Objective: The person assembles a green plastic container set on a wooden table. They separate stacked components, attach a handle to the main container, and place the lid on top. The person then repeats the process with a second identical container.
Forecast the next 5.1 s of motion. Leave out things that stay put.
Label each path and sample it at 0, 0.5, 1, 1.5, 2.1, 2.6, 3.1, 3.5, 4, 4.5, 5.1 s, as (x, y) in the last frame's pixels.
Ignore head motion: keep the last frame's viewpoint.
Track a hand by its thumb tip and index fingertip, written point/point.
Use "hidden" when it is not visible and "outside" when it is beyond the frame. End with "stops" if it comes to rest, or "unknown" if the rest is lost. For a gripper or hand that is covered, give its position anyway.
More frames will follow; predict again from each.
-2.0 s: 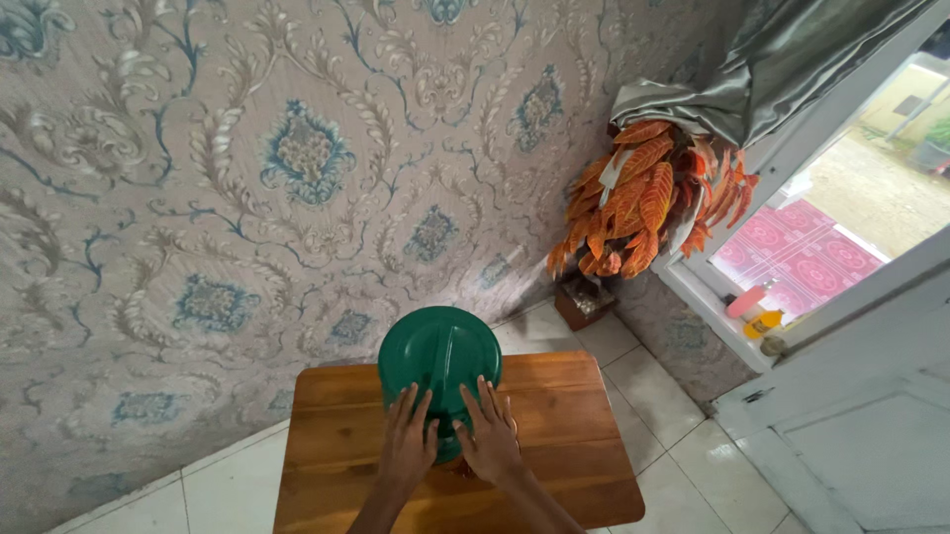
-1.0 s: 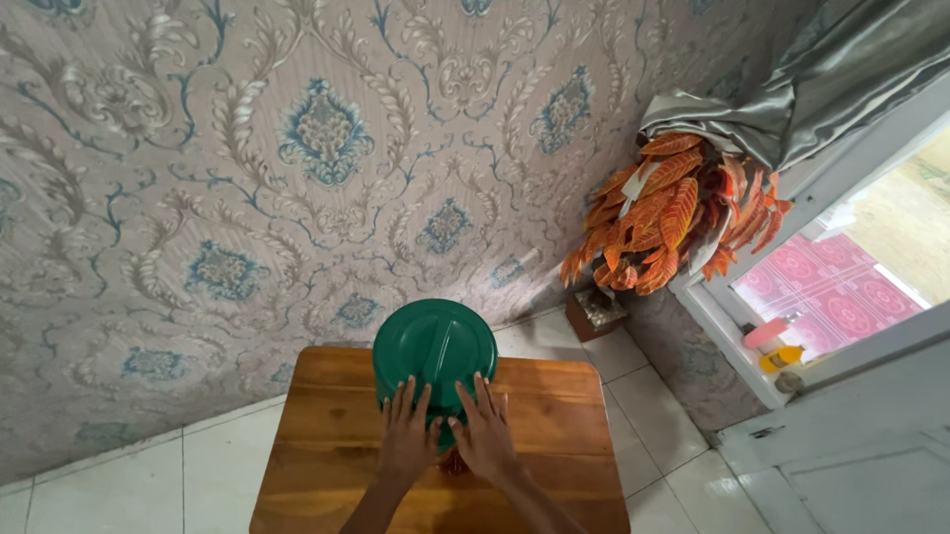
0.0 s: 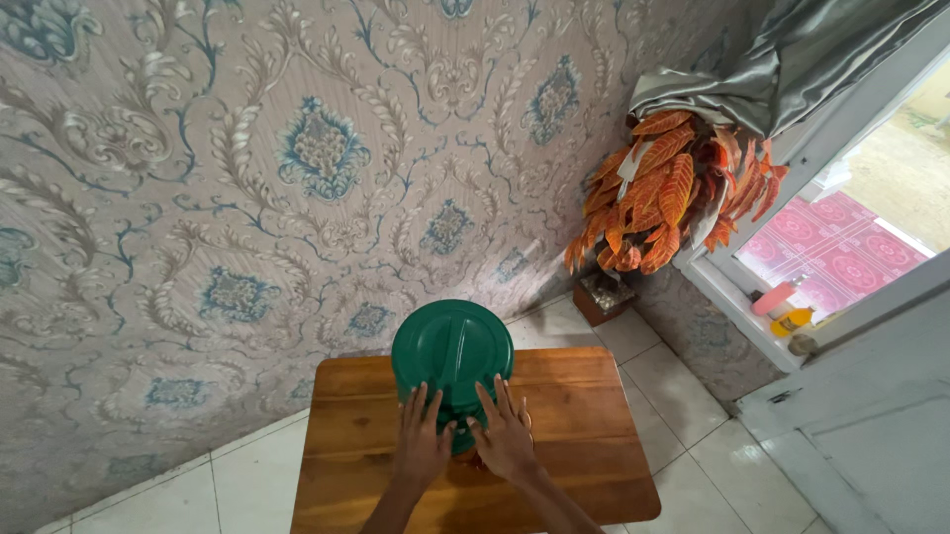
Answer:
green round lid with grip ridge: (453, 350) (453, 350) (453, 350) (453, 350) (453, 350) (444, 354) (447, 362) (450, 357) (459, 329) (465, 336) (471, 343)
green cylindrical container wall with ring: hidden hidden hidden (441, 432) hidden hidden hidden hidden (435, 413) (419, 405) (408, 394)
left hand: (451, 421)/(438, 393) (451, 420)/(438, 389) (451, 420)/(437, 392) (400, 413)/(382, 388) (435, 384)/(413, 354) (416, 375)/(383, 357) (419, 381)/(396, 374) (423, 376)/(395, 367) (387, 347)/(378, 345) (383, 357)/(404, 358) (381, 355)/(406, 361)
right hand: (469, 419)/(478, 385) (470, 418)/(480, 385) (470, 422)/(479, 389) (496, 428)/(513, 395) (489, 381)/(503, 350) (484, 375)/(502, 351) (489, 372)/(492, 370) (496, 371)/(500, 368) (510, 350)/(510, 349) (522, 358)/(517, 353) (528, 364)/(537, 357)

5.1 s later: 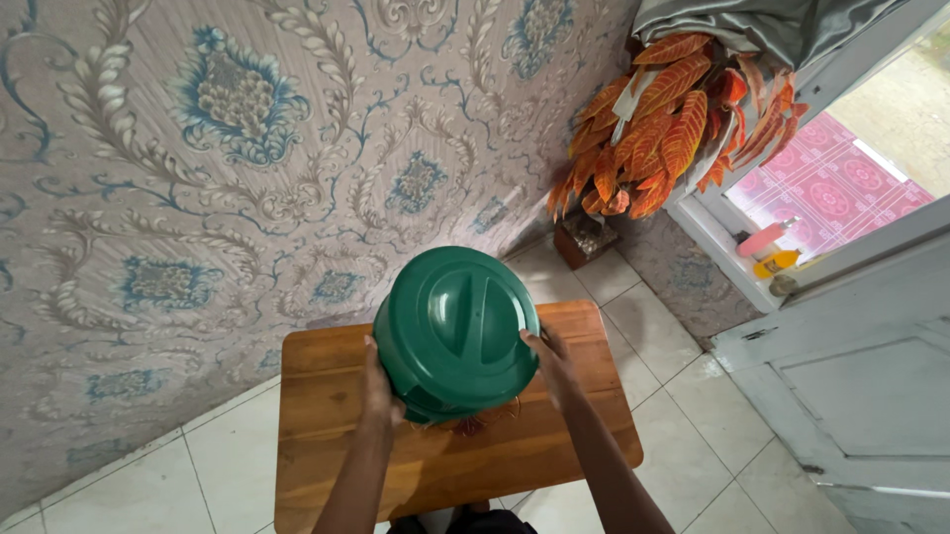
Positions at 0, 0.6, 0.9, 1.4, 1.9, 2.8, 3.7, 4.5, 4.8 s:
green round lid with grip ridge: (465, 323) (460, 313) (470, 317) (464, 339) (457, 348) (580, 308) (602, 370) (598, 366) (575, 368)
green flat round tray: hidden hidden hidden hidden hidden (426, 347) (430, 344) (450, 337) (441, 342)
green cylindrical container wall with ring: (398, 372) (393, 355) (394, 338) (388, 348) (381, 357) hidden hidden hidden hidden
left hand: (364, 337)/(393, 336) (360, 345)/(390, 336) (362, 344)/(388, 334) (359, 342)/(387, 337) (359, 345)/(386, 343) (328, 350)/(358, 346) (338, 349)/(362, 349) (372, 341)/(395, 338) (363, 350)/(382, 350)
right hand: (527, 336)/(535, 323) (466, 330)/(491, 316) (465, 329)/(486, 317) (473, 349)/(471, 315) (463, 360)/(459, 330) (604, 298)/(578, 283) (673, 391)/(646, 370) (598, 409)/(596, 407) (568, 420)/(571, 417)

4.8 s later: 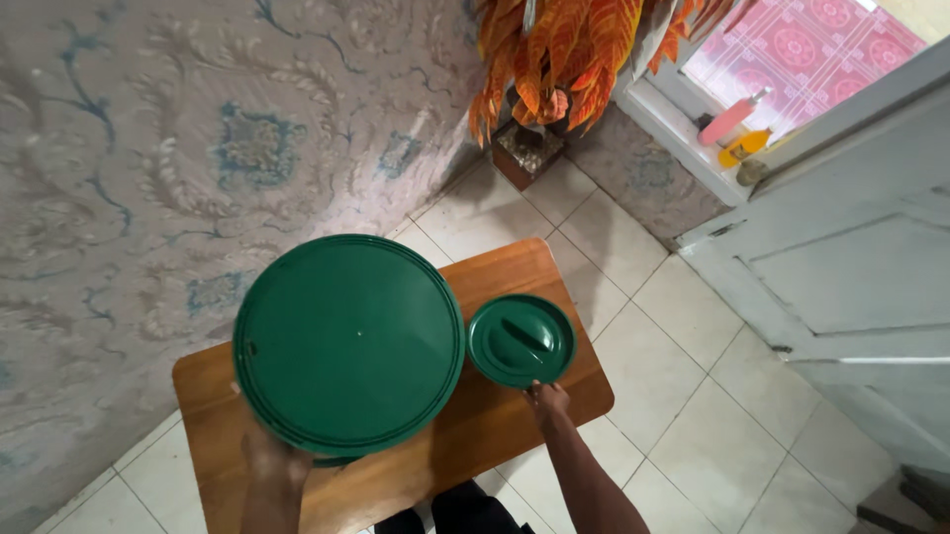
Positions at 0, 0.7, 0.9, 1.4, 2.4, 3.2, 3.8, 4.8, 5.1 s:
green round lid with grip ridge: (521, 341) (505, 326) stops
green flat round tray: (350, 344) (343, 385) (336, 395) (361, 399) (403, 308) (351, 352) (339, 368) (311, 358) (315, 360)
green cylindrical container wall with ring: hidden hidden hidden hidden (328, 344) (268, 385) (277, 403) (260, 398) (264, 400)
left hand: (237, 392)/(276, 374) (252, 426)/(280, 417) (250, 434)/(278, 427) (257, 444)/(289, 440) (269, 357)/(322, 343) (288, 404)/(300, 374) (300, 411)/(313, 387) (287, 410)/(301, 389) (289, 415)/(308, 395)
right hand: (532, 376)/(536, 370) (523, 364)/(526, 359) (518, 369)/(520, 364) (513, 358)/(518, 357) (413, 422)/(418, 380) (394, 409)/(395, 393) (362, 412)/(360, 380) (340, 415)/(333, 391) (345, 420)/(340, 398)

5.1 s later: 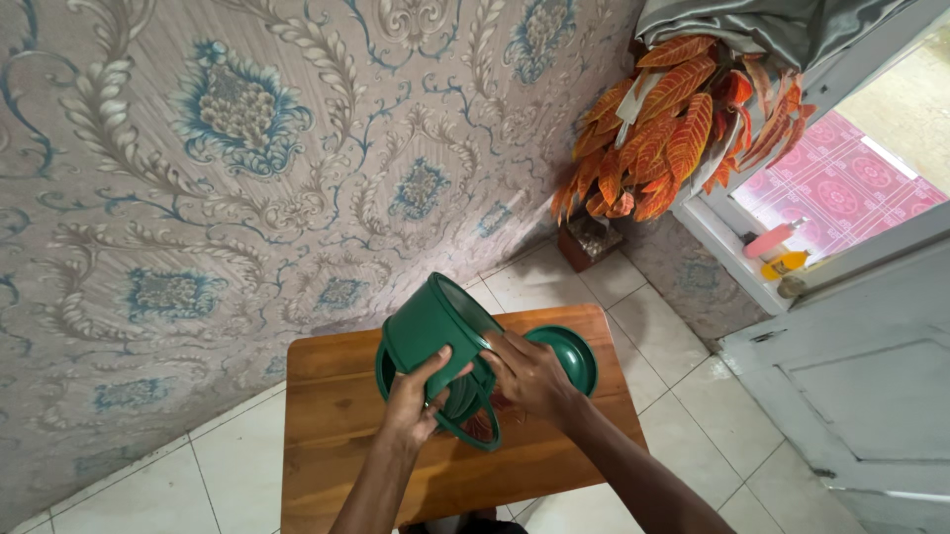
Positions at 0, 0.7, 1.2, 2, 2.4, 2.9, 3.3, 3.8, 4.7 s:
green flat round tray: (471, 316) (471, 328) (475, 322) (481, 320) (488, 323) (479, 326) (478, 324) (478, 317) (494, 319)
green cylindrical container wall with ring: (427, 338) (421, 354) (429, 332) (433, 329) (441, 335) (434, 352) (436, 345) (436, 336) (386, 337)
left hand: (446, 348)/(450, 345) (430, 366)/(434, 359) (459, 382)/(454, 365) (440, 363)/(440, 362) (452, 370)/(451, 372) (432, 328)/(432, 325) (443, 333)/(437, 326) (448, 337)/(441, 327) (389, 350)/(384, 331)
right hand: (484, 356)/(486, 340) (491, 357)/(492, 338) (486, 348)/(483, 320) (487, 381)/(486, 320) (497, 356)/(500, 328) (487, 371)/(488, 343) (495, 395)/(482, 332) (484, 361)/(480, 321) (529, 344)/(528, 325)

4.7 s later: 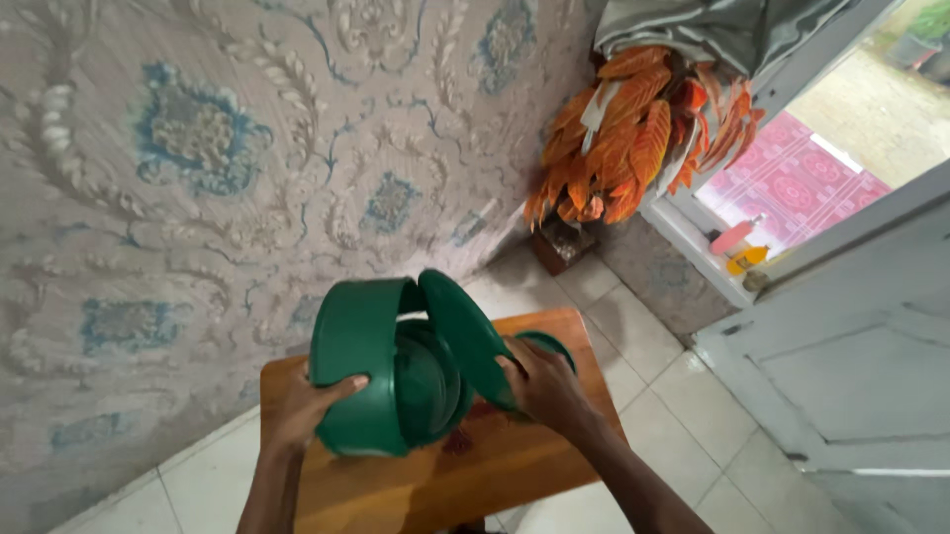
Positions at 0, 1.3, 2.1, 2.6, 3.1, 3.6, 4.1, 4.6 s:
green flat round tray: (469, 338) (486, 336) (489, 330) (496, 334) (503, 337) (500, 363) (511, 324) (494, 300)
green cylindrical container wall with ring: (361, 365) (406, 371) (401, 352) (402, 356) (393, 356) (415, 358) (442, 335) (448, 355)
left hand: (365, 378)/(359, 359) (389, 391)/(394, 387) (387, 373)/(386, 380) (386, 373)/(388, 382) (375, 372)/(377, 379) (401, 376)/(401, 377) (439, 410)/(428, 395) (444, 434)/(422, 428)
right hand: (505, 361)/(503, 342) (494, 363)/(501, 349) (498, 373)/(518, 375) (514, 372)/(530, 375) (527, 370)/(541, 368) (531, 362)/(541, 371) (511, 362)/(518, 350) (512, 347)/(513, 313)

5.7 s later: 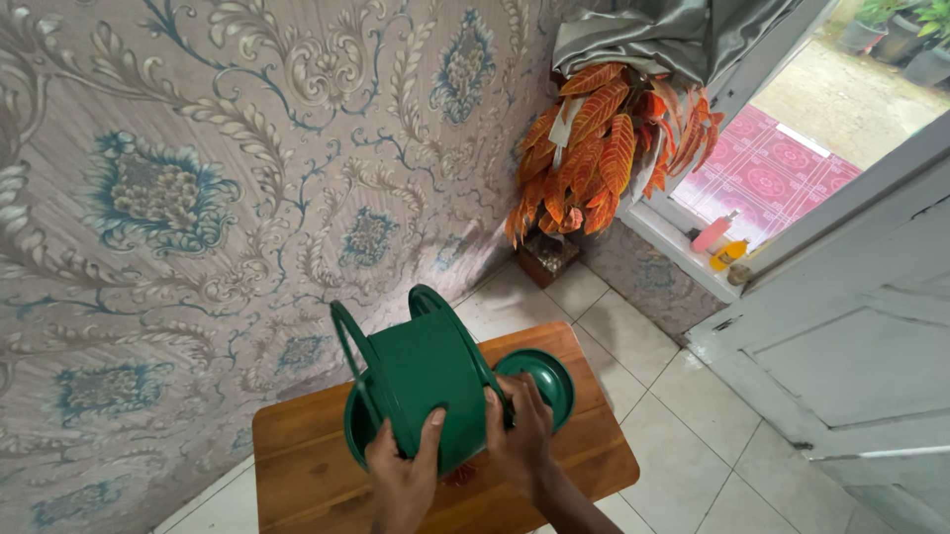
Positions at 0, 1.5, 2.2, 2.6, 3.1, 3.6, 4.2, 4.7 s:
green flat round tray: (465, 346) (475, 355) (513, 352) (502, 369) (491, 370) (491, 372) (511, 368) (509, 372)
green cylindrical container wall with ring: (423, 383) (430, 387) (394, 388) (358, 397) (353, 399) (353, 406) (400, 422) (400, 418)
left hand: (435, 411)/(430, 412) (427, 401)/(429, 405) (386, 407)/(386, 404) (340, 424)/(341, 420) (337, 432)/(336, 422) (319, 430)/(328, 422) (320, 415)/(346, 419) (350, 425)/(374, 416)
right hand: (488, 388)/(492, 378) (502, 385)/(501, 374) (575, 347)/(570, 343) (594, 354)/(583, 350) (589, 361)/(578, 354) (591, 369)/(579, 363) (602, 390)/(601, 381) (605, 395)/(602, 387)

